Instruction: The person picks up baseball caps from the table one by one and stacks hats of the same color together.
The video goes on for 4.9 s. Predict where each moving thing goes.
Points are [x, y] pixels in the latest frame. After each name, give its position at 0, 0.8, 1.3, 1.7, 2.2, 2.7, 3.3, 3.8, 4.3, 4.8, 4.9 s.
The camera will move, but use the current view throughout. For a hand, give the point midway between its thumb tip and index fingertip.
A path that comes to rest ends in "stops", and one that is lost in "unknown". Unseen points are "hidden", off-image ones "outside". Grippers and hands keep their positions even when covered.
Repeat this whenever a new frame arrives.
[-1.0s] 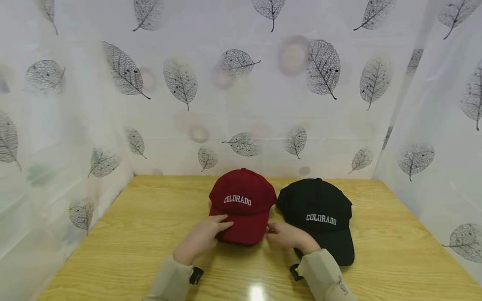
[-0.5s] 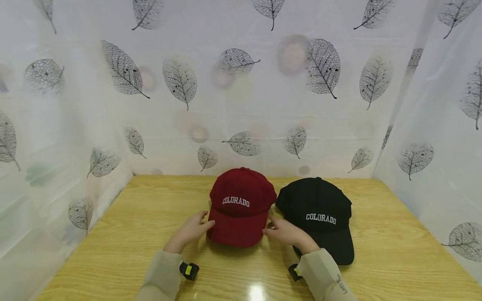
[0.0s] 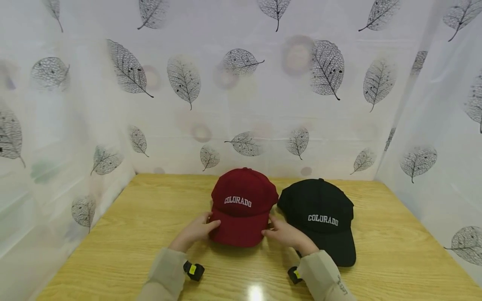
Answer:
stack of red Colorado baseball caps: [242, 207] [244, 221] [245, 237] [245, 237] [246, 239] [246, 231] [248, 222] [247, 223] [246, 227] stops
left hand: [215, 218] [218, 237] [213, 240] [219, 200] [225, 198] [223, 190] [234, 194] [246, 205] [246, 216] [243, 219] [238, 220]
right hand: [263, 223] [270, 233] [277, 237] [275, 198] [266, 196] [267, 189] [265, 195] [264, 194] [255, 211] [259, 214] [264, 215]

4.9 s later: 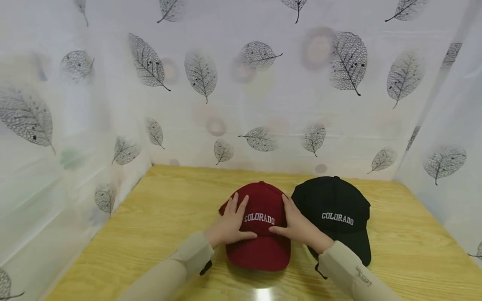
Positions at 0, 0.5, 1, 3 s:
stack of red Colorado baseball caps: [258, 224] [258, 226] [251, 219] [245, 205]
left hand: [251, 215] [229, 231] [224, 224] [312, 244]
right hand: [277, 211] [287, 233] [271, 229] unknown

